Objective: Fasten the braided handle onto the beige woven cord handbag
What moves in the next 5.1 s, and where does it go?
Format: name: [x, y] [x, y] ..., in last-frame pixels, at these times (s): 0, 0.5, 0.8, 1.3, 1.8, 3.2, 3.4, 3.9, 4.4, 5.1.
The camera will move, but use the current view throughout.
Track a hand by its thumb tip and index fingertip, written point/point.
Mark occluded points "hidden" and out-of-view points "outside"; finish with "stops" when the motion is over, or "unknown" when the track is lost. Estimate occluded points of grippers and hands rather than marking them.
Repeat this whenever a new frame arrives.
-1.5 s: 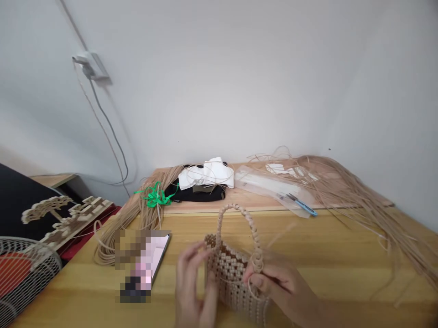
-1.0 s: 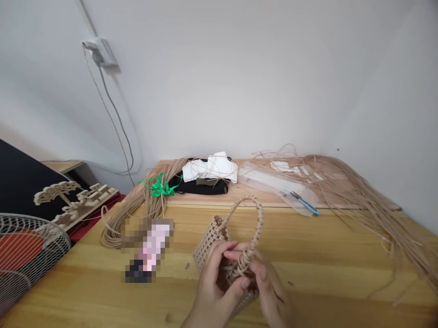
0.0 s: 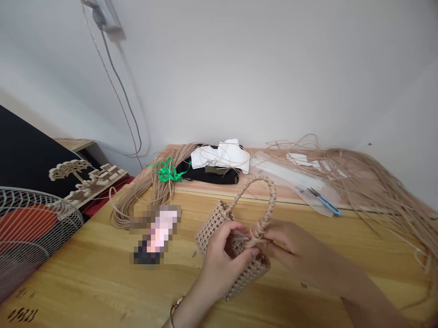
beige woven cord handbag with braided handle: [233, 251] [232, 253] [230, 256] [229, 255] [230, 254] [236, 295] [248, 304] [249, 300] [245, 302] outside
left hand: [255, 249]/[246, 231] [248, 247]/[243, 243] [245, 251]/[246, 247] [245, 238]/[246, 237] [239, 238]/[246, 236] [273, 277]/[268, 284] [284, 262]/[277, 271] [277, 247]/[265, 252] [266, 245]/[263, 251] [260, 276]/[256, 284]
right hand: [260, 241]/[258, 257] [263, 239]/[253, 252] [260, 244]/[248, 254] [261, 245]/[268, 255] [251, 247]/[260, 255] [309, 280]/[299, 279] [308, 265]/[296, 267] [285, 264]/[284, 274] [271, 255]/[275, 267] [272, 263]/[272, 276]

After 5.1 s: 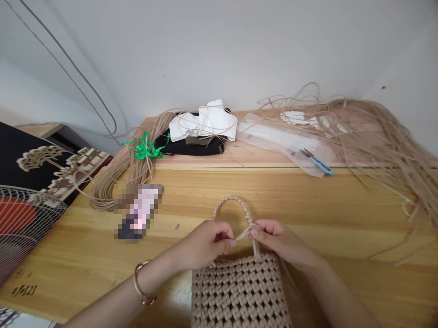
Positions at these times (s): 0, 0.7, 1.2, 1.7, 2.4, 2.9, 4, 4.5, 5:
beige woven cord handbag with braided handle: [238, 293] [235, 296] [234, 304] [235, 306] [234, 303] [232, 305] stops
left hand: [236, 242]/[232, 249] [253, 230]/[249, 239] [251, 245]/[247, 244] [255, 250]/[252, 260] [256, 228]/[252, 235] [256, 234]/[251, 241] [255, 237]/[250, 242] [257, 234]/[259, 244] [252, 238]/[245, 254]
right hand: [248, 230]/[250, 241] [245, 235]/[250, 247] [263, 251]/[252, 249] [267, 247]/[255, 241] [248, 254]/[259, 262] [248, 254]/[269, 267] [264, 243]/[266, 254] [252, 231]/[251, 234] [250, 231]/[253, 240]

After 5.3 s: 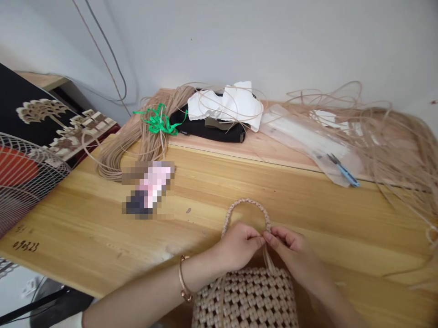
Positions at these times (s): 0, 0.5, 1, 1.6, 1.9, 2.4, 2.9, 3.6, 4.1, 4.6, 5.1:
beige woven cord handbag with braided handle: [245, 300] [246, 297] [245, 298] [243, 299] [239, 297] [230, 294] [234, 293] [237, 294] [238, 296] [240, 299] [239, 301]
left hand: [268, 239]/[255, 253] [264, 190]/[255, 205] [259, 183]/[254, 196] [271, 197]/[253, 205] [266, 181]/[252, 197] [252, 173]/[246, 192] [233, 179]/[246, 205] [238, 200]/[240, 213] [237, 209]/[240, 220] [235, 208]/[245, 218] [235, 244]/[237, 238]
right hand: [264, 233]/[265, 244] [268, 233]/[266, 246] [269, 239]/[262, 245] [269, 238]/[273, 257] [268, 240]/[276, 263] [263, 250]/[274, 275] [275, 236]/[274, 256] [280, 234]/[278, 254] [279, 235]/[277, 254] [278, 235]/[276, 255] [277, 234]/[273, 252]

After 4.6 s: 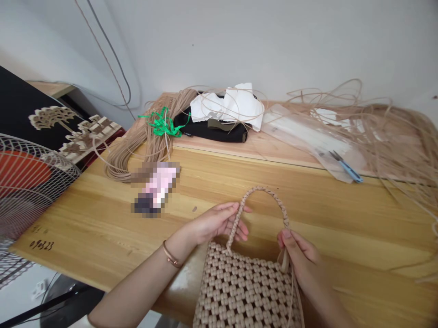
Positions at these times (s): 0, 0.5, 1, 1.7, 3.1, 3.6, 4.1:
left hand: [240, 205]/[250, 215] [242, 239]/[242, 234] [240, 237]/[241, 228] [267, 259]/[273, 274] [293, 253]/[279, 262] [296, 263]/[285, 268] [293, 263]/[290, 258]
right hand: [283, 230]/[281, 250] [282, 229]/[278, 247] [278, 230]/[277, 247] [277, 229]/[279, 248] [286, 253]/[270, 247] [290, 217]/[282, 214] [241, 223]/[246, 232]

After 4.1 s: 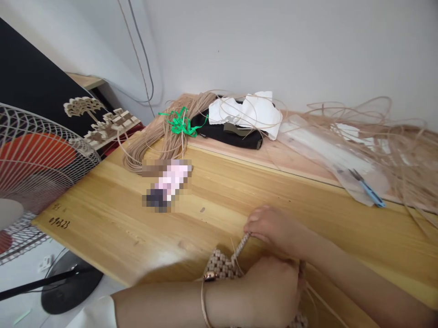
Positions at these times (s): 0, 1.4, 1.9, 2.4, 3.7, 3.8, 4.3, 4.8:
beige woven cord handbag with braided handle: [252, 304] [253, 302] [254, 300] [256, 295] [250, 296] [252, 294] stops
right hand: [249, 231]/[253, 241] [242, 242]/[245, 247] [247, 237]/[250, 240] [258, 226]/[256, 227] [279, 218]/[279, 221] [280, 218]/[282, 225] [282, 219]/[289, 233] [286, 224]/[293, 241]

